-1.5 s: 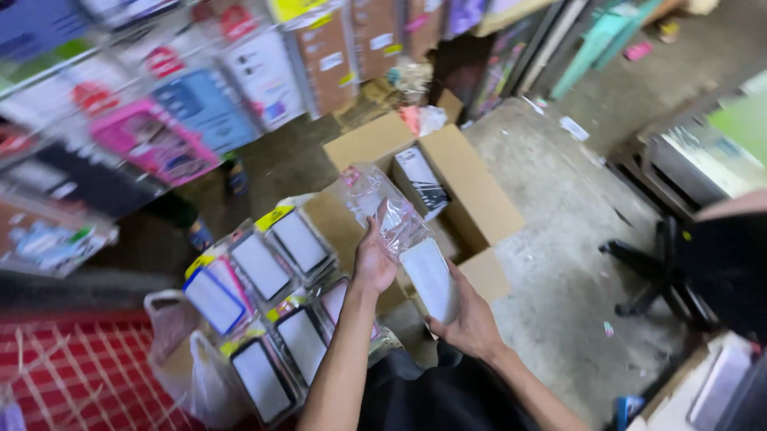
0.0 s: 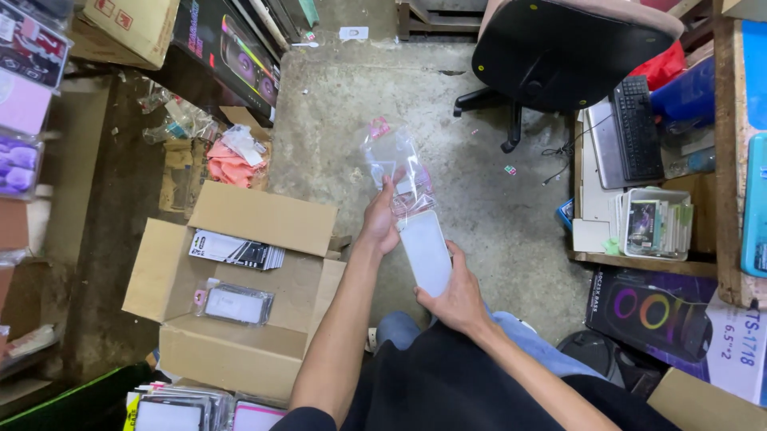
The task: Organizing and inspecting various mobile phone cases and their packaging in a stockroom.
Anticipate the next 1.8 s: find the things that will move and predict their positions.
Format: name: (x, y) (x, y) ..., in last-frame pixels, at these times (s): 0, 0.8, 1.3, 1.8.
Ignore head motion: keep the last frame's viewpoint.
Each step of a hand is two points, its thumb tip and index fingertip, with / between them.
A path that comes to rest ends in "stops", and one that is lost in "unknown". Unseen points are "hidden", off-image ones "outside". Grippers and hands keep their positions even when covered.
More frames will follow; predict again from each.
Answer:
clear plastic packaging bag: (397, 168) (398, 169) (392, 164) (381, 176)
translucent white phone case: (425, 253) (428, 242) (423, 239) (409, 238)
left hand: (384, 176)/(409, 168) (414, 191)/(430, 184) (409, 194)/(425, 187) (401, 205)/(417, 198)
right hand: (418, 290)/(448, 240) (419, 276)/(453, 227) (414, 275)/(446, 226) (401, 281)/(443, 224)

